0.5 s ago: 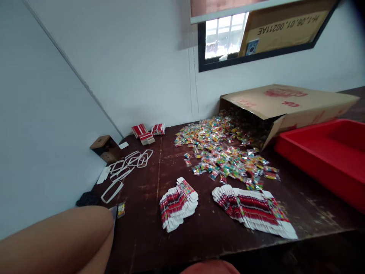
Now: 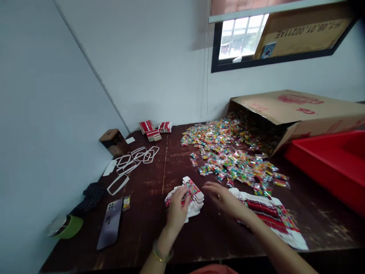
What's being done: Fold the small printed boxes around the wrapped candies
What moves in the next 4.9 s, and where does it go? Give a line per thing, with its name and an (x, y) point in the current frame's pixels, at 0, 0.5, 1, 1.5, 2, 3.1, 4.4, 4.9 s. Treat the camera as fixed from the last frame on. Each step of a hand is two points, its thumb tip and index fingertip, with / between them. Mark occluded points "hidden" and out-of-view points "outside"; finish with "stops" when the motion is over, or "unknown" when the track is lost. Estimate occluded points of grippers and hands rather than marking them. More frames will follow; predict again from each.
small printed candy box: (193, 189) (193, 194) (197, 228) (213, 247) (223, 258) outside (202, 218) (205, 218)
clear-wrapped colorful candy: hidden hidden hidden hidden hidden hidden (201, 171) (216, 181)
left hand: (186, 194)/(188, 187) (192, 213)/(191, 198) (207, 227)/(206, 218) (231, 261)/(223, 251) (227, 253)/(218, 236) (224, 267)/(233, 258) (206, 220)/(204, 213) (213, 221)/(209, 211)
right hand: (208, 194)/(199, 188) (195, 192)/(189, 190) (205, 228)/(196, 219) (220, 248)/(221, 249) (233, 240)/(231, 244) (222, 257)/(217, 255) (205, 172)/(202, 170) (220, 181)/(215, 181)

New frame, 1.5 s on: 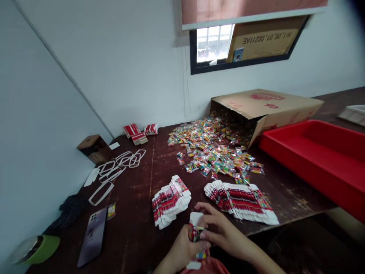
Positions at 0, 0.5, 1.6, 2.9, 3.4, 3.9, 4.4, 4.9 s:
small printed candy box: (197, 239) (207, 248) (208, 268) (188, 214) (192, 213) (192, 218) (193, 215) (194, 208)
clear-wrapped colorful candy: hidden hidden hidden (186, 169) (200, 177) (198, 176) hidden hidden
left hand: (212, 247)/(207, 240) (209, 241)/(202, 227) (206, 254)/(215, 245) (190, 215)/(190, 209) (197, 214)/(195, 206) (197, 216)/(196, 211) (199, 212)/(197, 205) (192, 207)/(197, 213)
right hand: (201, 237)/(202, 239) (214, 228)/(213, 232) (204, 246)/(201, 246) (190, 169)/(187, 169) (203, 176)/(199, 176) (200, 180)/(195, 177) (198, 200)/(195, 202) (194, 206)/(195, 206)

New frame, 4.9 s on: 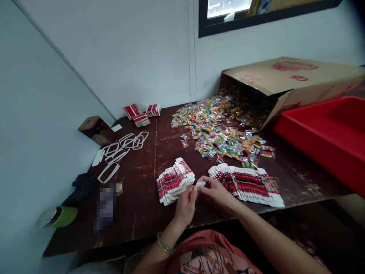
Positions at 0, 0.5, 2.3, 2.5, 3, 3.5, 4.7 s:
small printed candy box: (197, 190) (199, 198) hidden hidden hidden hidden hidden
small printed candy box: hidden hidden (182, 169) (182, 169) (185, 199) (202, 212) (213, 238)
left hand: (195, 190)/(199, 195) (200, 198)/(202, 198) (196, 200)/(199, 195) (196, 202)/(199, 199) (190, 193)/(193, 186) (217, 218)/(207, 209) (210, 223)/(218, 222)
right hand: (197, 189)/(199, 189) (202, 200)/(199, 195) unknown

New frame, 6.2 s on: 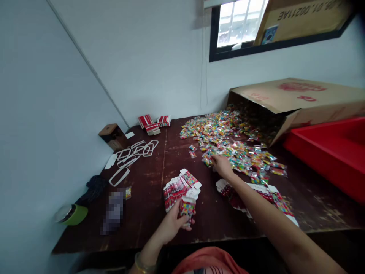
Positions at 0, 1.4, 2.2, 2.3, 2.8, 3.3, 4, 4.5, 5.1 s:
small printed candy box: (188, 209) (199, 206) (204, 213) (203, 214) (270, 213) hidden hidden hidden hidden
small printed candy box: (190, 180) (190, 180) (190, 180) (190, 180) (190, 180) (190, 180) (198, 211) (210, 231) (218, 244)
clear-wrapped colorful candy: (212, 161) (202, 195) hidden hidden hidden hidden hidden hidden hidden
left hand: (192, 218)/(192, 205) (204, 205)/(204, 200) (207, 217)/(211, 207) (208, 220)/(210, 206) (216, 216)/(216, 206) (205, 215)/(207, 211) (205, 214)/(207, 204) (225, 246)/(222, 238) (218, 238)/(215, 227)
right hand: (211, 159)/(209, 158) (207, 197)/(203, 195) (207, 209)/(201, 206) (207, 209)/(201, 206) (279, 208)/(267, 198) (279, 212)/(267, 198) (207, 216)/(200, 206) (213, 229)/(215, 234) (223, 226)/(223, 229)

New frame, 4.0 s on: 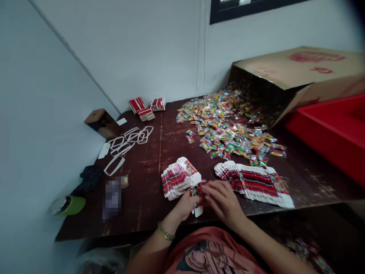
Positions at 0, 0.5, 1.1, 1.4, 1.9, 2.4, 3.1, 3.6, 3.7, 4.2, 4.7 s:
small printed candy box: (197, 198) (210, 218) (218, 228) (218, 237) (212, 239) (191, 237) (204, 200) (200, 198) (201, 199) (205, 195) (211, 203)
clear-wrapped colorful candy: hidden hidden hidden hidden hidden (214, 153) (203, 185) hidden hidden hidden hidden
left hand: (204, 200)/(206, 190) (225, 231)/(221, 222) (217, 223)/(214, 212) (215, 225)/(209, 202) (207, 236)/(209, 215) (182, 246)/(191, 239) (212, 208)/(208, 192) (194, 185)/(208, 193) (197, 185)/(207, 193) (204, 191)/(210, 191) (216, 201)/(216, 192)
right hand: (206, 202)/(199, 193) (214, 217)/(214, 221) (223, 211)/(222, 213) (218, 229)/(216, 224) (211, 225)/(204, 226) (218, 157)/(212, 154) (204, 186)/(207, 186) (212, 188)/(207, 187) (211, 192)/(209, 192) (211, 197)/(202, 193) (215, 199)/(207, 192)

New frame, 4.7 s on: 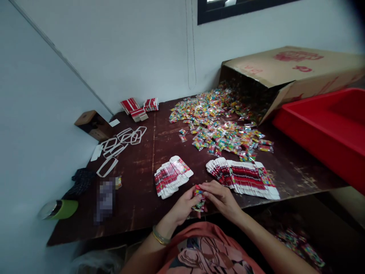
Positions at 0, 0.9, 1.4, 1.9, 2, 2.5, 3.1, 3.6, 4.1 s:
small printed candy box: (181, 167) (179, 193) (194, 207) (208, 222) (210, 226) (205, 231) (205, 227) (204, 228) (198, 233)
left hand: (205, 197)/(206, 188) (182, 189)/(187, 184) (206, 219)/(203, 214) (205, 217)/(203, 204) (206, 222)/(209, 211) (204, 219)/(203, 200) (205, 225)/(206, 205) (205, 223)/(210, 212) (197, 229)/(199, 208)
right hand: (203, 194)/(196, 188) (194, 206)/(184, 200) (196, 209)/(199, 209) (214, 203)/(215, 208) (214, 211)/(213, 212) (208, 214)/(207, 222) (203, 213)/(201, 219) (202, 209)/(201, 213) (201, 220)/(192, 215)

